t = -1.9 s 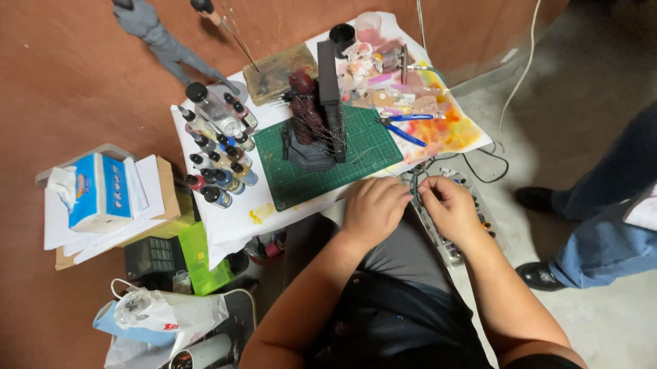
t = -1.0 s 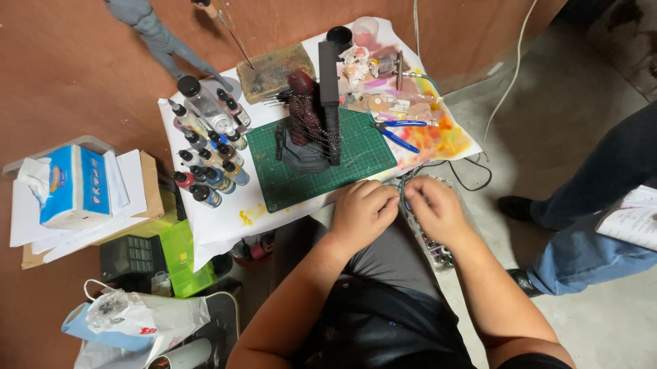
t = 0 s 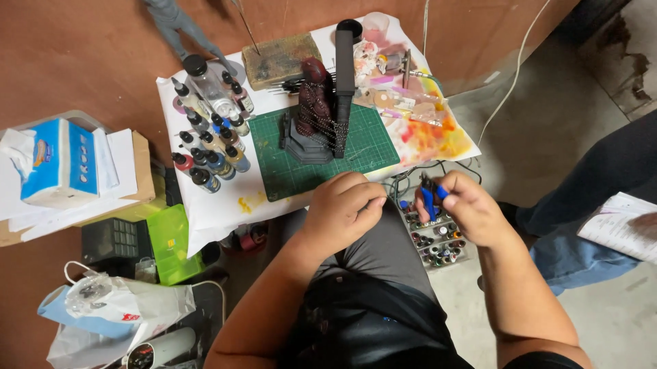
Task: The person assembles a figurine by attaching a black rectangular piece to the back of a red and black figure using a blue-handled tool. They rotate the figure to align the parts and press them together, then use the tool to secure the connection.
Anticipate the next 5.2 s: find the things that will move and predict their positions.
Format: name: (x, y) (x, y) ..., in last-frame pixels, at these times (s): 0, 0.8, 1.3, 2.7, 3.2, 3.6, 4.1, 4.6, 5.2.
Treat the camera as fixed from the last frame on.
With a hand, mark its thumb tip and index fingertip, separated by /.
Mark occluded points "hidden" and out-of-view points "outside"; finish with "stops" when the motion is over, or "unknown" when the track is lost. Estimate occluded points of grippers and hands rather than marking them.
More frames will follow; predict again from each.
blue-handled cutting pliers: (430, 195) (415, 214) (416, 214) (411, 211) (414, 209) (420, 203) (412, 202) stops
small thin dark rod: (364, 207) (388, 210) (389, 210) (387, 205) (390, 202) (360, 197) (376, 190) (375, 189) (361, 196)
left hand: (378, 195)/(385, 194) (377, 208)/(383, 208) (379, 208)/(381, 209) (378, 204)/(376, 205) (380, 202)/(380, 200) (374, 187)/(379, 186) (374, 186)/(377, 186) (374, 183)/(377, 184) (375, 189)/(379, 191)
right hand: (439, 201)/(434, 204) (411, 224)/(406, 206) (410, 223)/(406, 207) (409, 217)/(409, 202) (414, 214)/(415, 198) (412, 209)/(413, 186) (403, 210)/(406, 184) (401, 208)/(403, 185) (407, 209)/(409, 186)

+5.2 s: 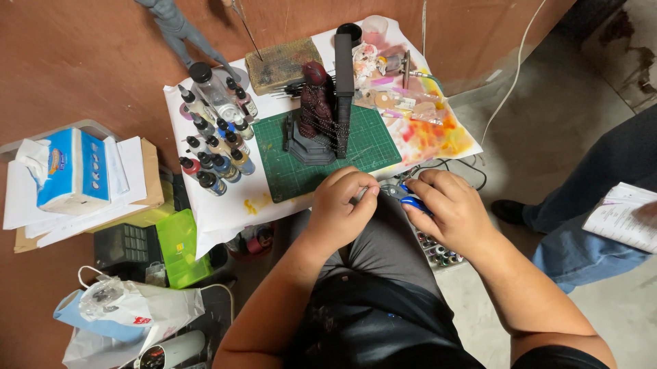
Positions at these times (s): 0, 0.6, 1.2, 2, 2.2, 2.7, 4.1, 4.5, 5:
blue-handled cutting pliers: (409, 197) (405, 194) (411, 194) (413, 193) (413, 193) (413, 189) (404, 166) (395, 160) (383, 160)
small thin dark rod: (360, 193) (374, 188) hidden hidden hidden hidden hidden hidden hidden
left hand: (374, 186)/(378, 187) (372, 187)/(376, 187) (372, 186)/(377, 181) (374, 189)/(377, 184) (374, 191)/(376, 185) (374, 189)/(378, 186) (372, 189)/(374, 191) (418, 119)/(415, 124) (452, 97)/(446, 104)
right hand: (406, 205)/(408, 182) (407, 202)/(412, 184) (407, 199)/(408, 176) (409, 201)/(407, 180) (409, 200)/(409, 178) (412, 197)/(412, 179) (398, 173)/(399, 156) (390, 165)/(392, 153) (380, 166)/(381, 152)

